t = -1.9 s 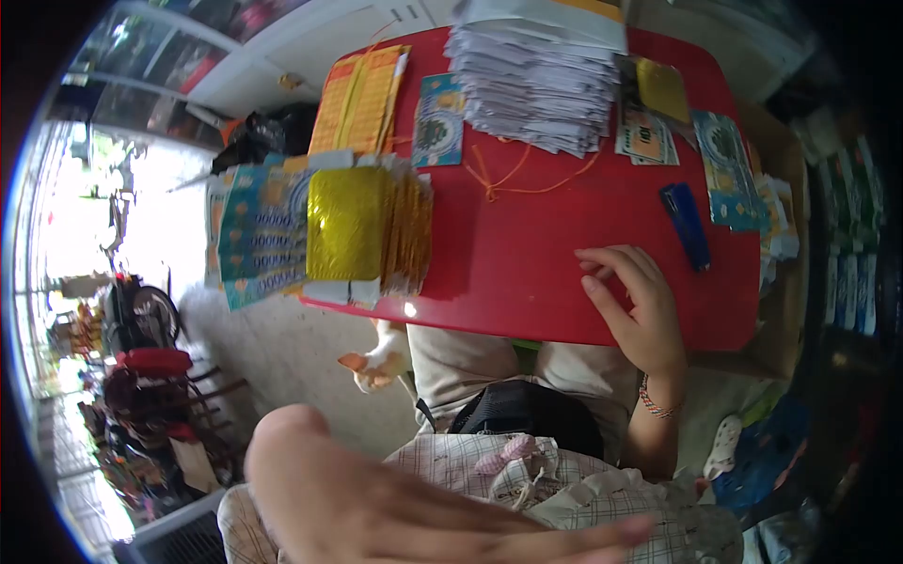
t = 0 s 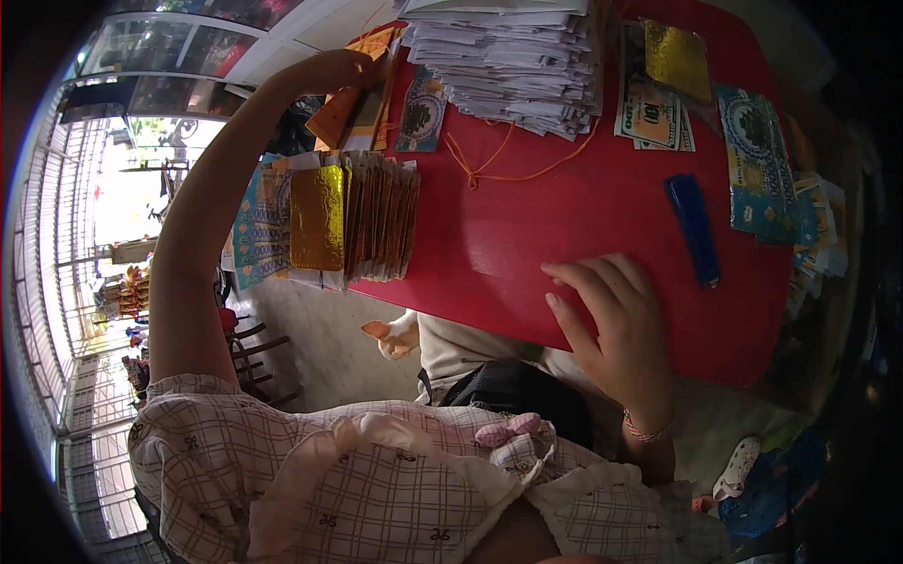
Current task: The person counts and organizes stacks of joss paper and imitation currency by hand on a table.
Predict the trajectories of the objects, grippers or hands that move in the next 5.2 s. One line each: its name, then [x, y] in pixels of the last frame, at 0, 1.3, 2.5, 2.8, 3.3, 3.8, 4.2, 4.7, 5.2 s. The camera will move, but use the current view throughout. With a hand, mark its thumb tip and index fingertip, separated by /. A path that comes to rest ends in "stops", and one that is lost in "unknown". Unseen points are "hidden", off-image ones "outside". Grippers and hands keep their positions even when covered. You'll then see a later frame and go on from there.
white joss paper sheet with orange and gold panel: hidden [327, 89] [320, 87] [322, 92] [232, 9] [388, 236] [566, 264] [589, 202] [562, 193]
left hand: [363, 82]/[367, 77] [312, 55]/[315, 63] [308, 46]/[342, 34] [298, 41]/[335, 19] [139, 60]/[140, 5] [195, 290]/[176, 153] [433, 256]/[449, 152] [515, 247]/[512, 184] [520, 232]/[517, 166]

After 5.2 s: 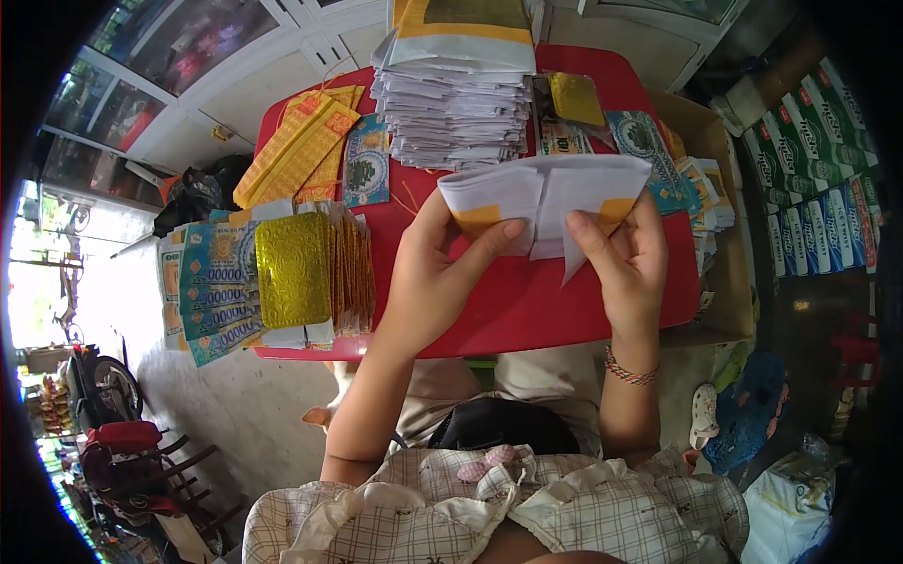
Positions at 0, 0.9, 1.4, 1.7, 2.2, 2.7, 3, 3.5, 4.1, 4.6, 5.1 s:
white joss paper sheet with orange and gold panel: [545, 200] [592, 184] [770, 187] [740, 277] [701, 321] hidden hidden hidden hidden hidden hidden
left hand: [519, 235]/[503, 189] [503, 203]/[514, 143] [592, 257]/[600, 190] [557, 280]/[567, 248] [515, 287]/[525, 270] [541, 330]/[560, 298] [283, 149]/[289, 105] [315, 164]/[296, 125] [317, 161]/[311, 140] [322, 146]/[319, 129] [338, 161]/[311, 153]
right hand: [571, 219]/[589, 182] [638, 153]/[639, 127] [819, 228]/[830, 196] [769, 306]/[774, 297] [717, 329]/[733, 324] [693, 298]/[715, 300] [722, 271]/[720, 261] [726, 272]/[724, 256] [720, 268]/[715, 254] [717, 267]/[709, 255] [717, 264]/[707, 253]

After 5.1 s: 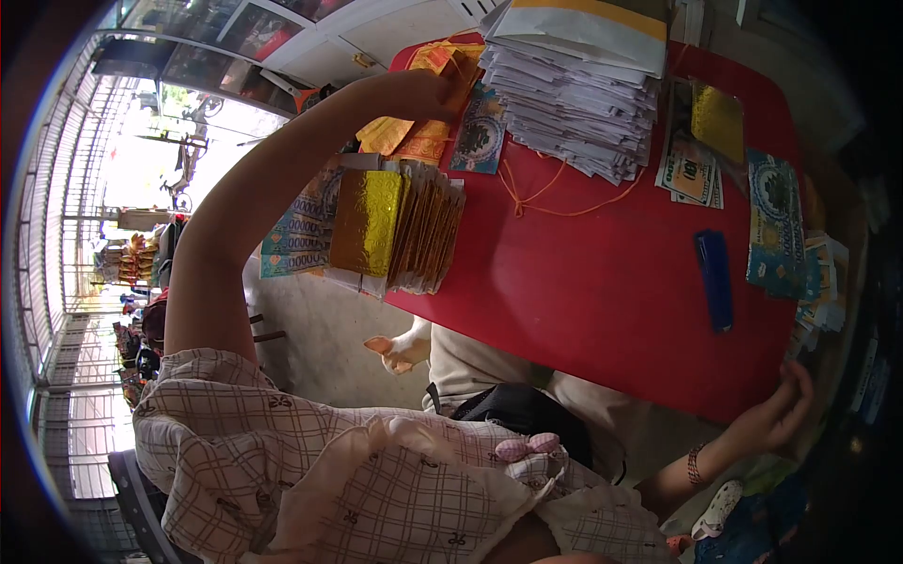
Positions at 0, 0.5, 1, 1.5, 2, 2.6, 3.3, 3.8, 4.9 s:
red plastic table: [578, 230] [578, 230] [578, 230] [578, 230] [578, 230] [578, 230] [571, 205] stops
left hand: [456, 120]/[431, 105] [455, 108]/[446, 101] [457, 113]/[446, 101] [466, 99]/[459, 85] outside [256, 441]/[267, 443] [345, 233]/[367, 218] [335, 233]/[359, 211] [347, 234]/[361, 224]
right hand: [797, 381]/[795, 363] [796, 382]/[794, 363] [796, 379]/[794, 362] [795, 378]/[792, 362] [793, 374]/[790, 364] [797, 331]/[787, 312] [806, 329]/[783, 307] [800, 324]/[782, 301] [790, 317]/[778, 293]

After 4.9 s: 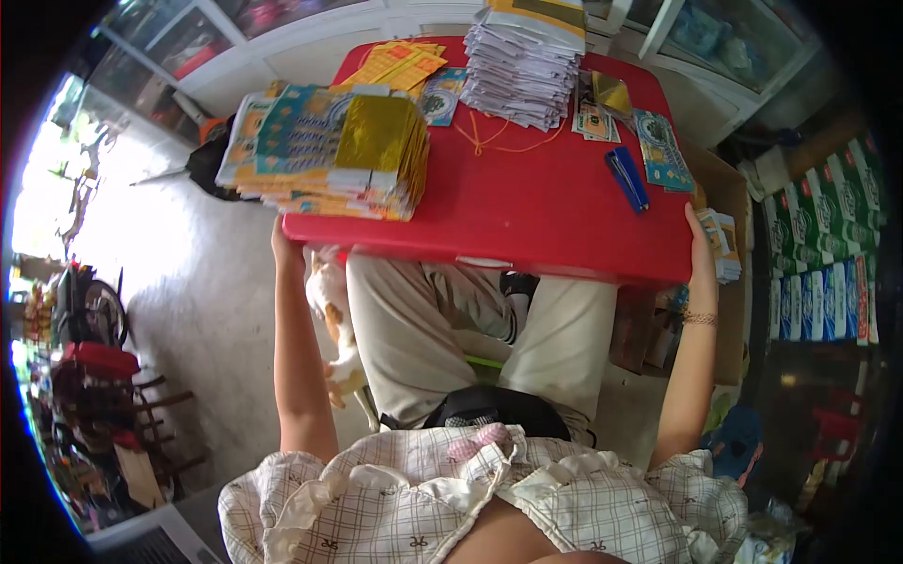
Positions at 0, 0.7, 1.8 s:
left hand: [278, 213]/[291, 206] [243, 316]/[231, 293] [341, 335]/[330, 307]
right hand: [691, 207]/[675, 206] [691, 200]/[680, 210] [694, 217]/[694, 213]

